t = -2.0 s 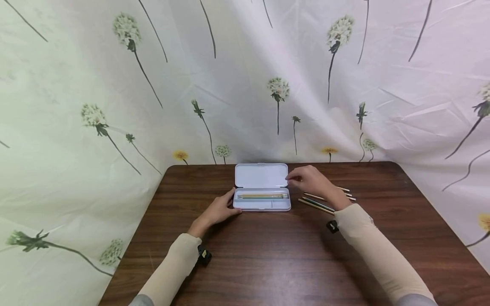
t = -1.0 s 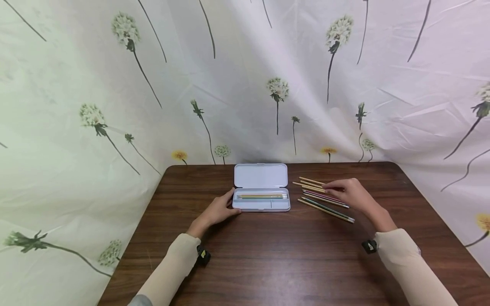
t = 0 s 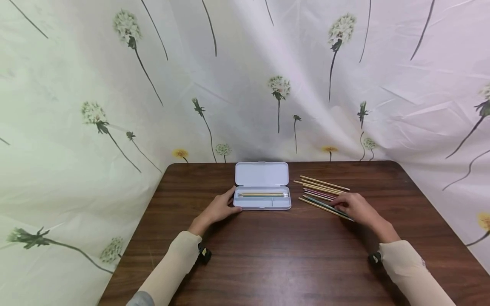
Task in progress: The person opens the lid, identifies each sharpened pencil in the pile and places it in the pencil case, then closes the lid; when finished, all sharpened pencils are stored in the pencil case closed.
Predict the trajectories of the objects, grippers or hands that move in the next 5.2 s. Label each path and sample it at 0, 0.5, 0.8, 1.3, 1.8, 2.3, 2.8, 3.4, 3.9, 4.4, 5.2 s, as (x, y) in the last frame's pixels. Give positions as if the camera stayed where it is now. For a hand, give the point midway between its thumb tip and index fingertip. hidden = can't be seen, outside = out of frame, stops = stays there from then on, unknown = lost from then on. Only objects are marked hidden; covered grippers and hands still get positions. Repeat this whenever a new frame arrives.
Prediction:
teal pencil: (328, 206) (329, 205) (328, 204) (327, 198) (310, 188) (282, 179) (268, 182) (263, 187) (261, 191) stops
right hand: (324, 205) (325, 205) (327, 208) (326, 203) (312, 191) (283, 180) (266, 182) (259, 187) (258, 191) (259, 191) (272, 179)

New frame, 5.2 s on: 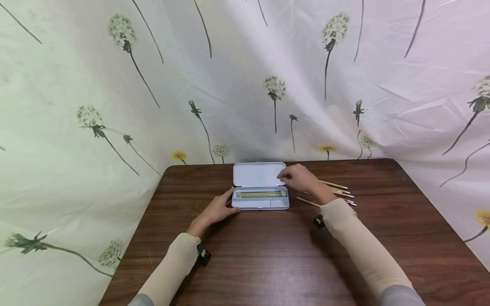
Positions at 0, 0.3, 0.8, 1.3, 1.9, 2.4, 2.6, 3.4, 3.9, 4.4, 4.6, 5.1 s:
yellow sharpened pencil: (326, 198) (326, 198) (326, 198) (326, 198) (326, 198) (326, 198) (326, 198) (326, 199) (320, 192) (294, 179) (281, 178) (266, 182)
right hand: (270, 179) (278, 177) (296, 179) (317, 186) (331, 194) (328, 199) (326, 201) (323, 201) (318, 194) (291, 180) (279, 179) (261, 182)

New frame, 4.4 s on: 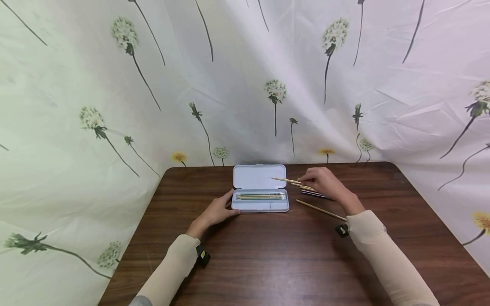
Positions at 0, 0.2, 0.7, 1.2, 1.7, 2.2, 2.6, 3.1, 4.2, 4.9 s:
yellow sharpened pencil: (293, 181) (281, 180) (265, 184) (262, 188) (261, 192) stops
right hand: (290, 183) (278, 181) (261, 184) (257, 188) (257, 190) (257, 191) (259, 188) (272, 176) (319, 189) (328, 196)

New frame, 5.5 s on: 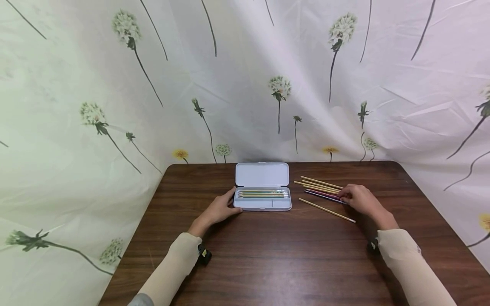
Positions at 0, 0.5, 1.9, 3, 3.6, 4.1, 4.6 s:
red pencil: (330, 196) (328, 193) (277, 180) (262, 193) stops
right hand: (330, 198) (330, 197) (278, 181) (259, 193) (259, 192) (260, 172) (257, 167)

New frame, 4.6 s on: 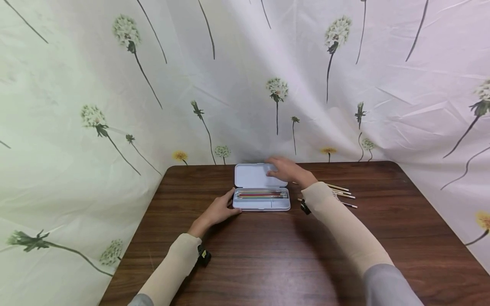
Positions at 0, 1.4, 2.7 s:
light blue hinged pencil case: (261, 187) (261, 197) hidden
right hand: (256, 167) (248, 190) unknown

